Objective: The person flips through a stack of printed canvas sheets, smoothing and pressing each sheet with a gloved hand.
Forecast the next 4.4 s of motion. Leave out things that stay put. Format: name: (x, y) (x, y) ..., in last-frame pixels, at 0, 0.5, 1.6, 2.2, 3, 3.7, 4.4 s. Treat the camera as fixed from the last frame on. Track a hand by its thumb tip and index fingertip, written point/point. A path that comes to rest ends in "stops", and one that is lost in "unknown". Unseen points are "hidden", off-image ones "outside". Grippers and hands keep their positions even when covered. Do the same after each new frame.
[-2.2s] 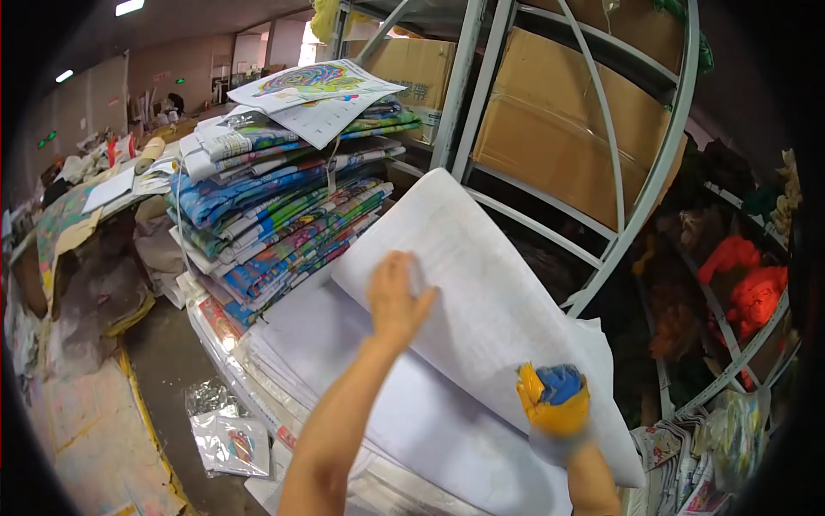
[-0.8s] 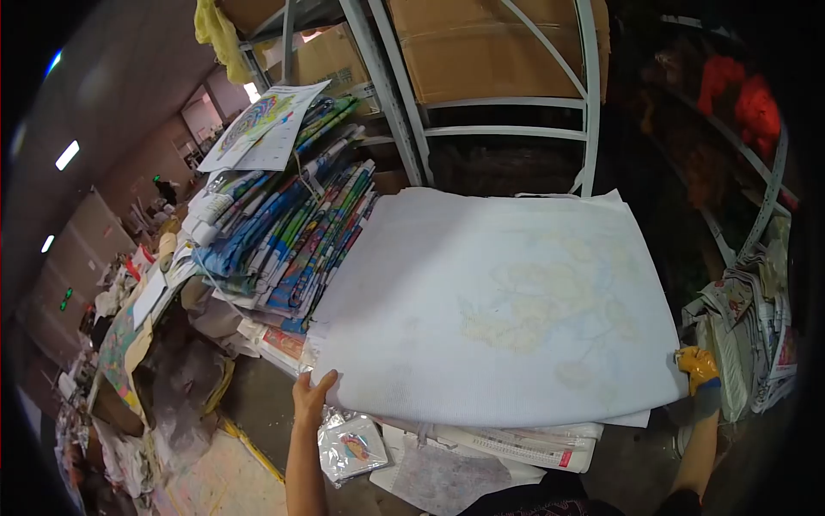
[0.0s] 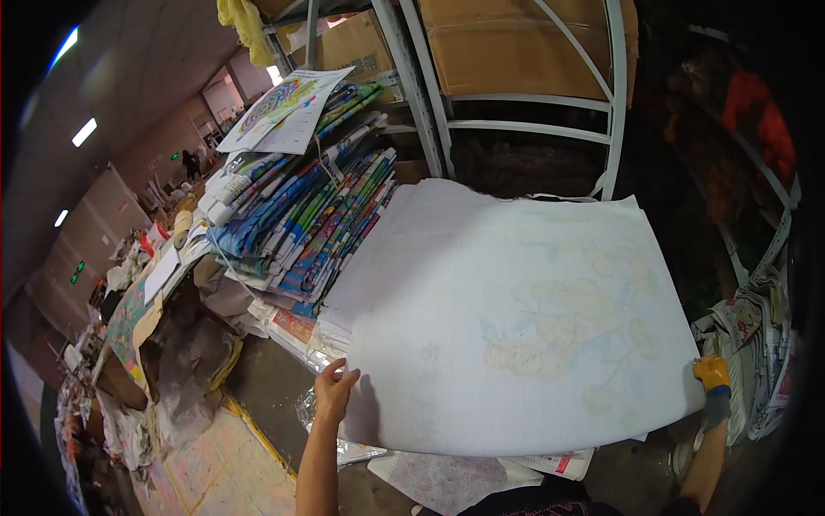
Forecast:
large white canvas sheet with faint floral print: (516, 322) (522, 317) (474, 283) (498, 282) (459, 306) (440, 302) (430, 307)
left hand: (358, 372)/(348, 361) (359, 331)/(352, 321) (342, 297)/(355, 296) (370, 341)/(366, 334) (427, 389)/(412, 379) stops
right hand: (697, 362)/(700, 363) (704, 337)/(705, 338) (463, 398)/(453, 380) (470, 419)/(457, 406) (451, 372)/(446, 358) (401, 378)/(401, 372) (399, 378)/(398, 371)

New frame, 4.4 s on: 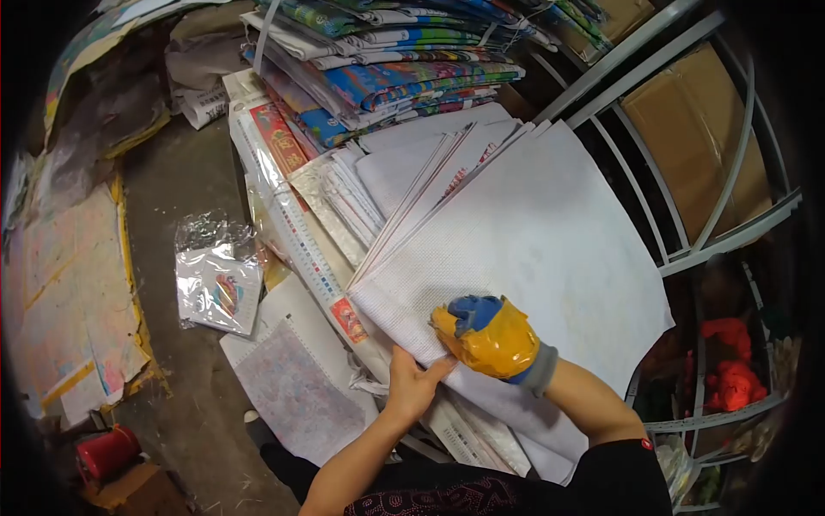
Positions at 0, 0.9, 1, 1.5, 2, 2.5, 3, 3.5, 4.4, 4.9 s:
left hand: (454, 356)/(433, 327) (451, 353)/(427, 329) (449, 356)/(425, 332) (452, 356)/(430, 327) (449, 358)/(428, 323) (437, 366)/(427, 329) (449, 363)/(443, 337) (445, 360)/(425, 331) (427, 396)/(394, 377) (386, 401)/(352, 374)
right hand: (441, 332)/(447, 323) (416, 270)/(427, 265) (408, 265)/(419, 260) (466, 317)/(471, 307) (421, 336)/(423, 323) (378, 319)/(376, 302) (443, 354)/(447, 342) (467, 299)/(471, 287) (493, 159)/(493, 158) (559, 202)/(556, 202)

